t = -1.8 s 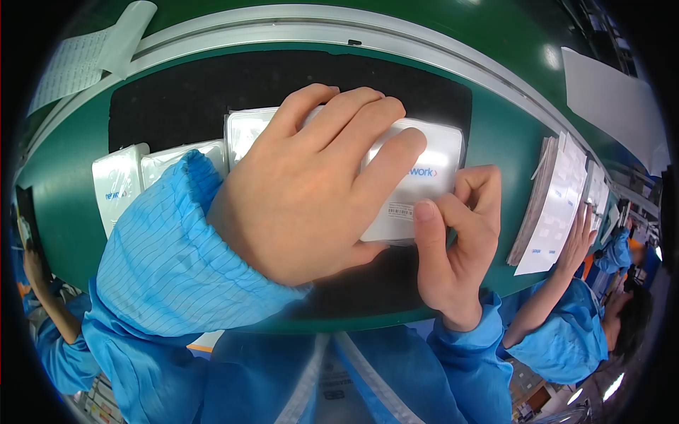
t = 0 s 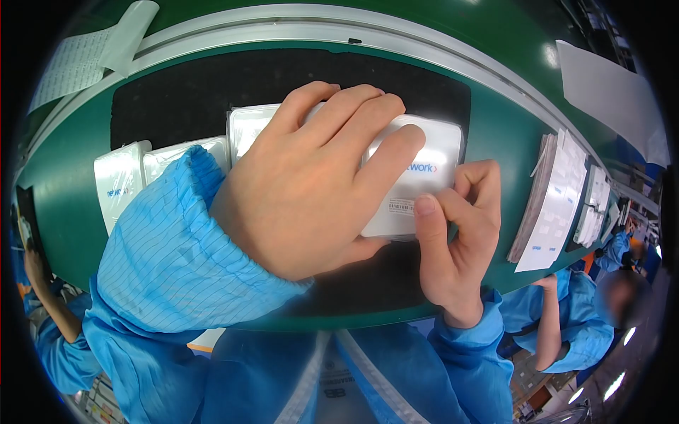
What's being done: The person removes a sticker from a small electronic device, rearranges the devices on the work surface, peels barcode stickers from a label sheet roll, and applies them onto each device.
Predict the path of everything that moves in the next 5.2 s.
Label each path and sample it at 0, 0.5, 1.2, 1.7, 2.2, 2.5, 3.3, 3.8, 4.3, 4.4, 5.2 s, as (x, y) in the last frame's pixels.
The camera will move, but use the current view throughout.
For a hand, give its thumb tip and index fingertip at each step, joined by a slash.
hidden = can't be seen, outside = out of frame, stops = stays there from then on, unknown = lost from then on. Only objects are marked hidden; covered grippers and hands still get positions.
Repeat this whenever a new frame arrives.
right hand: (412, 201)/(425, 207) (412, 201)/(423, 205) (409, 201)/(422, 205) (409, 204)/(422, 210) (417, 202)/(427, 210) (432, 196)/(440, 209) (429, 203)/(441, 213) (426, 203)/(437, 217) (425, 203)/(437, 218) (425, 204)/(437, 218) (427, 201)/(442, 215)

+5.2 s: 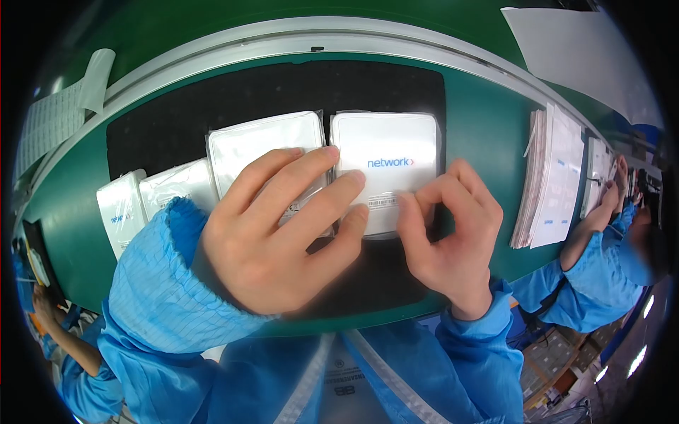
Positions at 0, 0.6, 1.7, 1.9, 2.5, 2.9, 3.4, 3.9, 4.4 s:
left hand: (323, 238)/(350, 212) (320, 237)/(349, 212) (323, 238)/(351, 211) (322, 238)/(351, 211) (330, 224)/(352, 208) (328, 232)/(357, 203) (292, 249)/(328, 193) (169, 276)/(89, 215) (162, 285)/(75, 245)
right hand: (407, 196)/(423, 209) (428, 193)/(447, 200) (406, 195)/(433, 183) (411, 197)/(432, 184) (419, 189)/(441, 179) (424, 190)/(444, 171) (424, 216)/(451, 131) (412, 223)/(440, 111) (399, 236)/(427, 116)

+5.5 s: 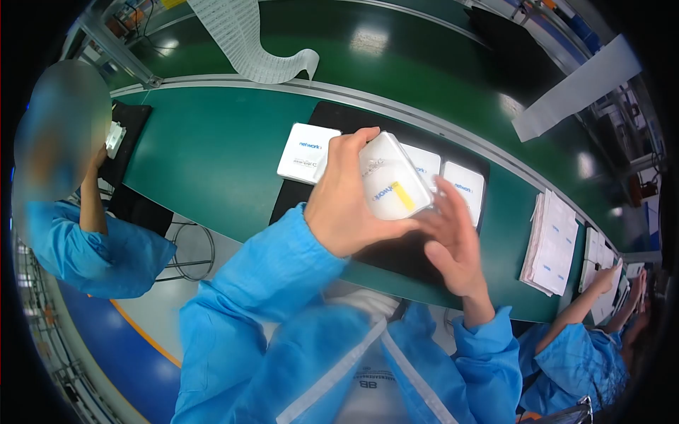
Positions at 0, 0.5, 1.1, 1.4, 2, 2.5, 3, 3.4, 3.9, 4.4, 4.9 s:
white network device with yellow sticker: (389, 178) (427, 205) (442, 222) (463, 241) (472, 221) (473, 222) (474, 224) (481, 223) (484, 225) stops
left hand: (403, 221)/(375, 131) (409, 209)/(390, 164) (411, 213)/(403, 193) (430, 245)/(432, 224) (449, 242)/(444, 217) (441, 243)/(463, 228) (437, 242)/(454, 231) (440, 261)/(459, 236) (455, 280)/(460, 230) (456, 282)/(462, 226) (458, 254)/(455, 225)
right hand: (431, 241)/(442, 178) (453, 191)/(438, 168) (469, 197)/(438, 180) (503, 223)/(461, 178) (493, 212)/(470, 171) (498, 210)/(475, 174) (496, 212)/(476, 177) (502, 218)/(488, 177) (494, 227)/(500, 187) stops

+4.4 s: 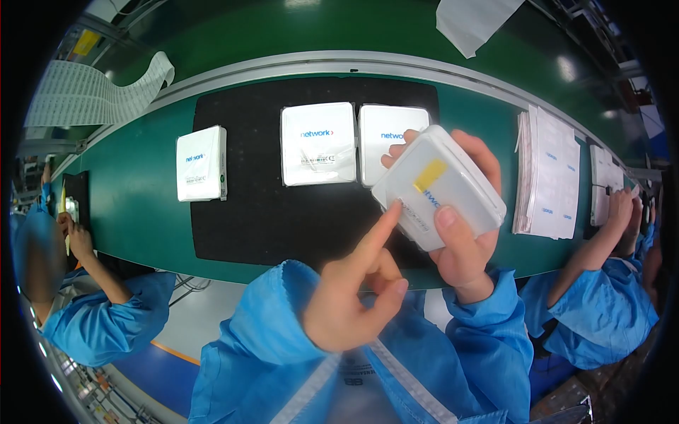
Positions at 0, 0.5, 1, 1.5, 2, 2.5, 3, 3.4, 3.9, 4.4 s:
white network device with yellow sticker: (437, 189) (436, 189) (438, 189) (439, 189) (438, 189) (441, 188) (442, 190) (438, 195) (428, 199) (426, 201)
left hand: (397, 284)/(390, 205) (385, 254)/(382, 202) (382, 254)/(383, 204) (386, 264)/(391, 206) (396, 266)/(396, 203) (379, 236)/(386, 197) (387, 224)/(392, 198) (392, 222)/(390, 202) (389, 211)/(383, 199) (389, 213)/(383, 202)
right hand: (436, 214)/(451, 130) (441, 209)/(449, 128) (445, 211)/(451, 124) (440, 214)/(456, 128) (435, 213)/(457, 132) (441, 212)/(461, 130) (439, 216)/(460, 135) (430, 219)/(457, 143) (415, 227)/(452, 149) (413, 228)/(454, 153)

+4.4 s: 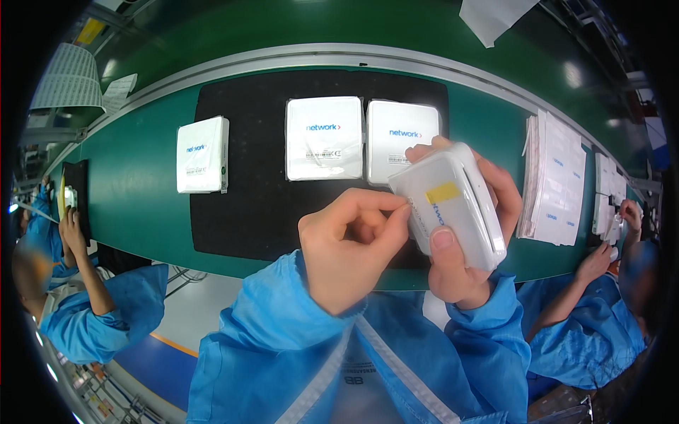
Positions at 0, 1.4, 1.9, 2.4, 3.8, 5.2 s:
white network device with yellow sticker: (447, 205) (455, 207) (459, 206) (454, 218) (473, 214) (451, 225)
left hand: (402, 215)/(396, 203) (405, 221)/(402, 209) (402, 218)/(403, 207) (408, 222)/(406, 210) (422, 216)/(418, 203) (408, 213)/(401, 202)
right hand: (432, 232)/(477, 156) (446, 244)/(490, 156) (449, 250)/(497, 160) (438, 245)/(491, 170) (460, 247)/(514, 175) (430, 258)/(496, 182)

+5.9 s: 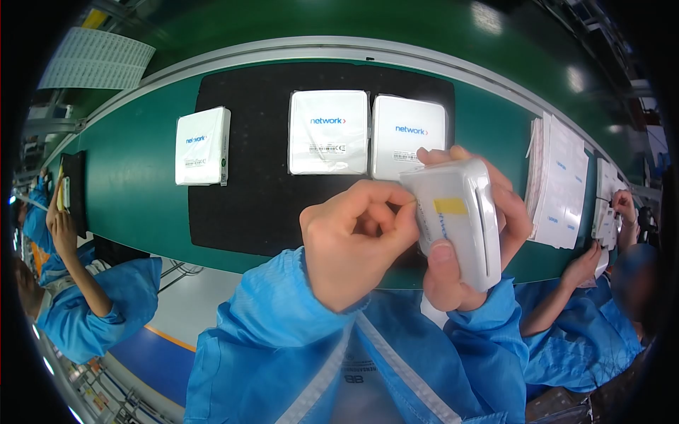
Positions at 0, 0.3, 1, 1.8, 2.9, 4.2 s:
right hand: (431, 250)/(500, 182) (428, 249)/(496, 184) (431, 253)/(502, 197) unknown

